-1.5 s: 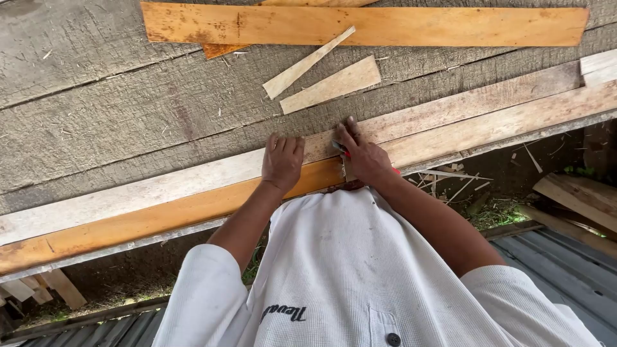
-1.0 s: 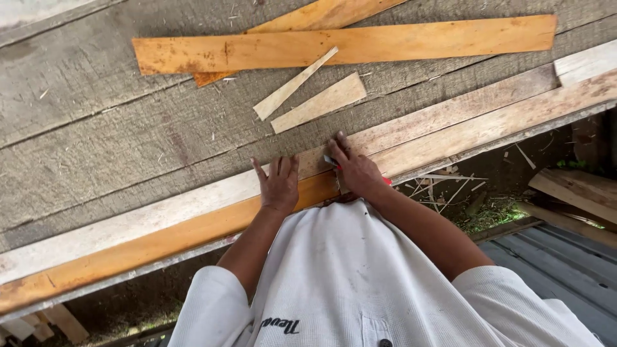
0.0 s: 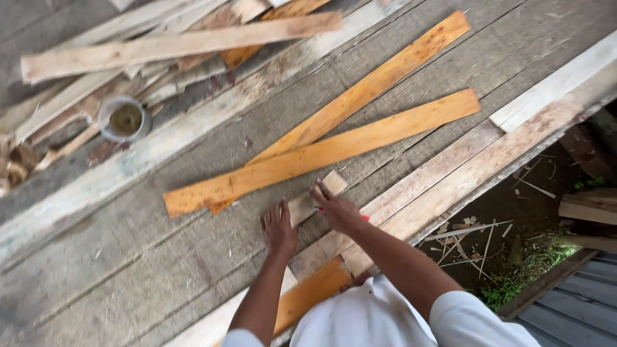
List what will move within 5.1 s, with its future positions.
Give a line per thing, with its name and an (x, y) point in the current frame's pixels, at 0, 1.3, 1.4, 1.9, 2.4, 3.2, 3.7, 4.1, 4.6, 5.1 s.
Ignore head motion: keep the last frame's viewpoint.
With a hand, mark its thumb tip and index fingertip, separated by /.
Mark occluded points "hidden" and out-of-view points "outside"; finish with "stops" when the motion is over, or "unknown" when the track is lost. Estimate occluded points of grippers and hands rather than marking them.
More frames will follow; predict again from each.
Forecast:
red utility knife: (347, 214) (283, 116) (272, 100) (242, 72) (252, 83) (377, 231) (380, 233) (359, 244) (354, 248) (384, 229)
small pale wedge-shaped veneer offcuts: (307, 202) (272, 125) (261, 107) (227, 78) stops
left hand: (296, 227)/(283, 199) (258, 134)/(258, 123) (246, 118)/(243, 105) (217, 87)/(214, 76) (230, 100)/(225, 89) (327, 263)/(311, 238) (310, 266)/(299, 241) (293, 277)/(287, 254) (302, 274)/(288, 253) (326, 263)/(308, 240)
right hand: (326, 213)/(309, 188) (282, 116)/(267, 99) (268, 101)/(255, 82) (241, 73)/(228, 55) (248, 84)/(240, 67) (373, 234)/(372, 210) (377, 236)/(373, 219) (357, 244)/(348, 227) (348, 253)/(342, 238) (378, 233)/(377, 210)

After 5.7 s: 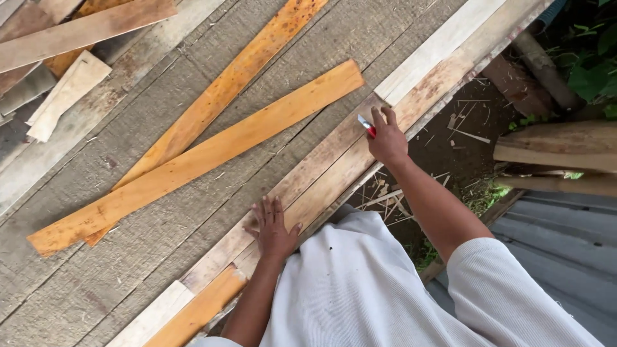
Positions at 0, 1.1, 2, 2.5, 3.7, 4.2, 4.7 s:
red utility knife: (371, 130) (399, 112) (396, 87) (396, 87) (306, 193) (304, 194) (263, 160)
left hand: (301, 225)/(277, 198) (307, 220)/(282, 195) (310, 220)/(284, 195) (308, 221)/(283, 195) (258, 255)/(229, 243) (250, 268)/(228, 249) (185, 219)/(170, 208)
right hand: (368, 134)/(374, 109) (392, 114)/(401, 96) (391, 95)/(389, 76) (391, 96)/(391, 77) (305, 197)/(290, 183) (304, 201)/(290, 186) (257, 166)/(249, 147)

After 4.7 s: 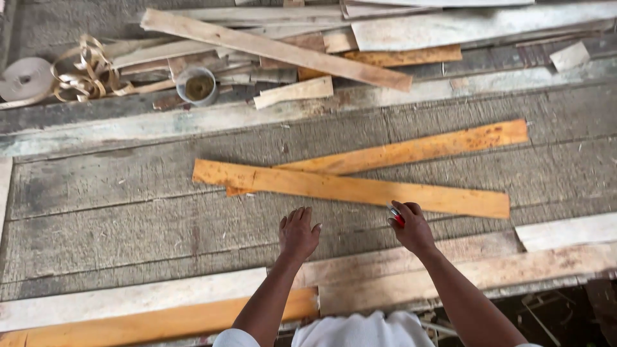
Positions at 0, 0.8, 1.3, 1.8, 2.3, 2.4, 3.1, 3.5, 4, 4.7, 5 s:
red utility knife: (398, 220) (400, 83) (421, 96) (427, 179) (424, 177) (422, 175) (397, 194) (408, 133) (403, 131) (421, 131) (426, 115)
long orange veneer strip: (351, 190) (351, 190) (351, 190) (351, 190) (351, 190) (351, 190) (351, 180) (348, 125) (357, 132) (466, 112) (481, 109)
pinkish veneer strip with a knot hole: (277, 50) (270, 61) (301, 49) (235, 127) (275, 191) (273, 191) (268, 193) (267, 151) (285, 161) (292, 148) (302, 139)
left hand: (319, 223)/(309, 208) (344, 105)/(329, 97) (341, 113)/(326, 110) (304, 159)/(304, 159) (304, 193)/(305, 197) (305, 195)/(308, 199) (304, 194)/(304, 202) (315, 151)/(315, 152) (320, 162)/(325, 165) (335, 156)/(343, 163) (338, 137)/(344, 144)
right hand: (390, 222)/(393, 203) (391, 86)/(399, 75) (413, 93)/(415, 99) (416, 177)/(413, 175) (415, 180)/(417, 180) (414, 181)/(419, 179) (394, 206)/(390, 182) (410, 140)/(401, 122) (403, 143)/(395, 116) (415, 144)/(412, 119) (421, 130)/(420, 110)

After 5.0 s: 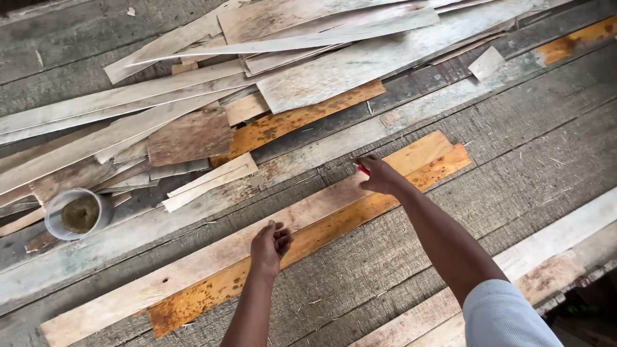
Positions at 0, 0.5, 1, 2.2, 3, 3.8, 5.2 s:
red utility knife: (363, 169) (306, 109) (229, 78) (211, 33) (163, 83) (247, 123) (324, 344)
whitish veneer strip with a ragged end: (106, 138) (106, 138) (106, 138) (35, 102) (52, 173) (87, 259) outside
long pale grey veneer strip: (121, 97) (121, 97) (117, 90) (177, 45) (99, 110) (186, 157) (356, 202)
left hand: (271, 222)/(281, 226) (214, 146)/(208, 143) (209, 147)/(184, 126) (203, 146)/(181, 136) (160, 145)/(152, 140) (193, 237)/(188, 232) outside
right hand: (362, 188)/(355, 163) (299, 118)/(299, 103) (230, 95)/(220, 72) (211, 38)/(210, 32) (165, 93)/(174, 92) (245, 128)/(243, 120) outside/(309, 338)

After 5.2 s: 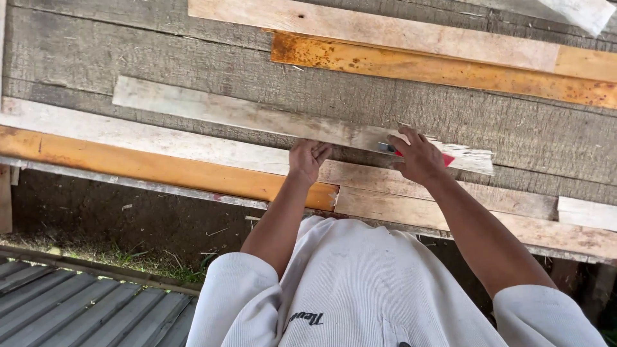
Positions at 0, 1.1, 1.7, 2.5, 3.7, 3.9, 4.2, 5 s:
red utility knife: (400, 151) (413, 155) (418, 147) (407, 152) (316, 147) (306, 144) (291, 141) (246, 127)
whitish veneer strip with a ragged end: (304, 126) (309, 125) (316, 122) (344, 133) (238, 126) (235, 124) (237, 122) (197, 109)
left hand: (318, 140)/(314, 140) (335, 143)/(329, 115) (319, 141)/(328, 113) (304, 144)/(312, 117) (157, 124)/(171, 94) (161, 120)/(170, 95) (158, 121)/(173, 98) (109, 108)/(125, 85)
right hand: (394, 169)/(390, 140) (411, 161)/(416, 129) (418, 162)/(414, 128) (407, 157)/(406, 130) (313, 152)/(312, 125) (304, 153)/(303, 119) (293, 149)/(282, 121) (246, 133)/(239, 108)

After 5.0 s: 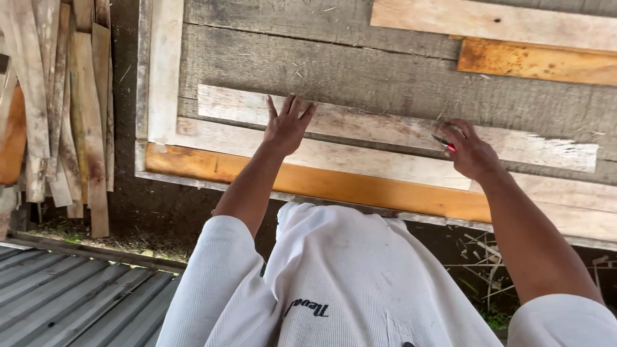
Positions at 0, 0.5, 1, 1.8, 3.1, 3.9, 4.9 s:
red utility knife: (450, 147) (428, 150) (429, 151) (402, 166) (412, 152) (412, 159) (427, 167)
whitish veneer strip with a ragged end: (395, 129) (371, 132) (364, 133) (367, 135) (385, 103) (363, 124) (371, 128)
left hand: (295, 129)/(314, 106) (278, 133)/(293, 111) (280, 133)/(291, 110) (331, 145)/(342, 112) (346, 99)/(353, 87) (342, 129)/(346, 115) (345, 134)/(347, 118)
right hand: (448, 153)/(442, 126) (426, 154)/(419, 129) (423, 157)/(421, 136) (404, 171)/(411, 152) (408, 155)/(422, 132) (403, 158)/(416, 138) (416, 166)/(432, 146)

